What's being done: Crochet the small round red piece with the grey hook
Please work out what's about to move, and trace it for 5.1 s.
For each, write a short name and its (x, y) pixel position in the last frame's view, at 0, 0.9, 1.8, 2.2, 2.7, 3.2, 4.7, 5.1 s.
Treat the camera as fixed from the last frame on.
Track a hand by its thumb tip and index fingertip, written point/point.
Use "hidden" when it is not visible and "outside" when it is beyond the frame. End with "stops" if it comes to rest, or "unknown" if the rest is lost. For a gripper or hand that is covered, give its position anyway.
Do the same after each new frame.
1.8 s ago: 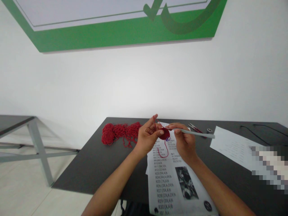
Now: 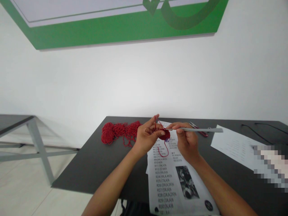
grey crochet hook: (194, 130) (186, 152) (186, 142) (179, 145) (178, 147) (185, 130) (186, 142) (184, 144)
small round red crochet piece: (165, 134) (161, 132) (160, 131) (154, 126) (154, 127) (161, 131) (155, 132) (155, 132)
left hand: (167, 132)/(160, 114) (163, 130)/(160, 115) (160, 125)/(155, 114) (156, 125)/(155, 114) (154, 124)/(154, 114) (164, 131)/(162, 120) (157, 129)/(158, 118) (154, 127)/(157, 120)
right hand: (177, 127)/(173, 129) (167, 137)/(163, 134) (167, 134)/(163, 131) (163, 134)/(162, 134) (163, 135)/(161, 135) (173, 125)/(168, 128) (168, 137)/(166, 137) (168, 138)/(166, 137)

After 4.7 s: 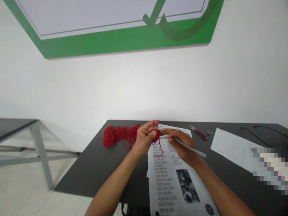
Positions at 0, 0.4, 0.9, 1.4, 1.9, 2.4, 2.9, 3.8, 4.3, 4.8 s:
grey crochet hook: (184, 145) (183, 147) (181, 138) (185, 133) (188, 131) (190, 138) (174, 150) (178, 145) (182, 134) (176, 149)
left hand: (157, 132)/(158, 122) (154, 130)/(158, 123) (155, 132)/(160, 125) (168, 136)/(163, 124) (168, 136)/(163, 124) (166, 135)/(163, 124) (161, 135)/(165, 126) (159, 128)/(158, 122) (164, 132)/(161, 125) (164, 133)/(162, 124)
right hand: (168, 140)/(166, 140) (167, 140)/(166, 140) (174, 132)/(172, 136) (170, 130)/(168, 130) (174, 129)/(170, 132) (170, 134)/(168, 135) (162, 141)/(156, 137) (163, 137)/(161, 135) (173, 128)/(170, 131) (165, 137)/(160, 134)

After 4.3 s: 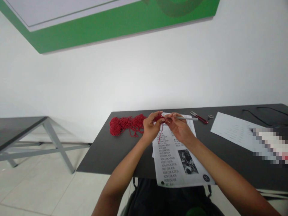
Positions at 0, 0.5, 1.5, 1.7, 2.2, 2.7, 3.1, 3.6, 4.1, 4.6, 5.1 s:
grey crochet hook: (181, 118) (176, 132) (181, 130) (181, 130) (181, 120) (188, 115) (188, 117) (189, 117) (190, 118) (184, 131) (177, 136)
left hand: (165, 118)/(162, 112) (165, 119)/(163, 111) (157, 116)/(158, 112) (155, 115)/(158, 113) (166, 120)/(163, 115) (168, 121)/(165, 115) (168, 120)/(164, 114) (168, 120)/(164, 114) (167, 120)/(164, 114) (164, 119)/(165, 114) (167, 119)/(165, 112)
right hand: (173, 114)/(170, 117) (166, 123)/(161, 120) (166, 124)/(165, 125) (166, 125)/(165, 125) (173, 115)/(171, 119) (175, 113)/(172, 116) (174, 115)/(171, 116) (174, 115)/(171, 116) (174, 116)/(171, 118) (167, 124)/(164, 123) (166, 126)/(164, 119)

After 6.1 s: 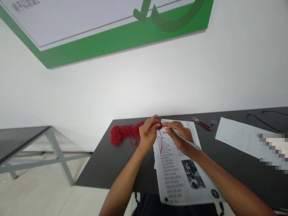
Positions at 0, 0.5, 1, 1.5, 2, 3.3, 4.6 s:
grey crochet hook: (182, 137) (185, 129) (180, 144) (182, 138) (184, 140) (190, 127) (178, 146)
small round red crochet piece: (158, 125) (163, 128) (163, 128) (161, 130) (159, 129) (162, 129) (163, 127)
left hand: (159, 123)/(158, 116) (166, 128)/(164, 120) (164, 124)/(164, 119) (161, 125)/(162, 119) (156, 124)/(159, 120) (167, 128)/(163, 120) (167, 127)/(166, 120)
right hand: (167, 130)/(163, 127) (171, 126)/(167, 128) (167, 132)/(162, 127) (168, 133)/(166, 134) (169, 135)/(167, 133) (174, 124)/(171, 125) (168, 134)/(162, 130)

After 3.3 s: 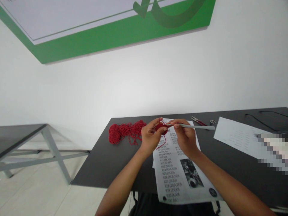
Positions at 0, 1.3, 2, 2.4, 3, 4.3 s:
grey crochet hook: (189, 126) (178, 145) (180, 137) (182, 127) (185, 126) (183, 142)
left hand: (166, 127)/(162, 119) (166, 126)/(165, 119) (159, 123)/(159, 116) (159, 122)/(158, 117) (161, 124)/(159, 118) (162, 124)/(161, 120)
right hand: (174, 123)/(171, 124) (168, 134)/(161, 129) (165, 130)/(162, 129) (169, 123)/(166, 125) (173, 121)/(170, 127) (166, 133)/(162, 131)

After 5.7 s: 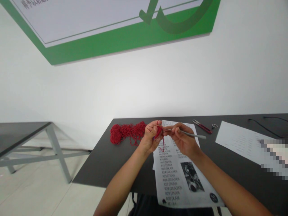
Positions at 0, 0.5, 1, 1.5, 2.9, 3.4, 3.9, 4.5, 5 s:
grey crochet hook: (185, 133) (186, 130) (189, 128) (191, 132) (177, 145) (182, 141) (181, 142) (183, 129) (182, 142)
small round red crochet piece: (159, 132) (163, 131) (163, 131) (163, 132) (164, 126) (159, 128) (158, 125) (161, 128) (164, 128)
left hand: (157, 127)/(160, 124) (169, 130)/(164, 122) (169, 129)/(164, 120) (169, 129)/(164, 121) (169, 129)/(168, 122) (163, 126)/(161, 117) (159, 124)/(158, 117) (163, 127)/(161, 121) (167, 130)/(165, 121)
right hand: (176, 129)/(173, 132) (172, 126)/(170, 125) (175, 125)/(173, 127) (173, 129)/(171, 130) (169, 133)/(163, 130) (166, 133)/(164, 134) (167, 131)/(163, 125) (174, 123)/(171, 128) (168, 131)/(164, 129)

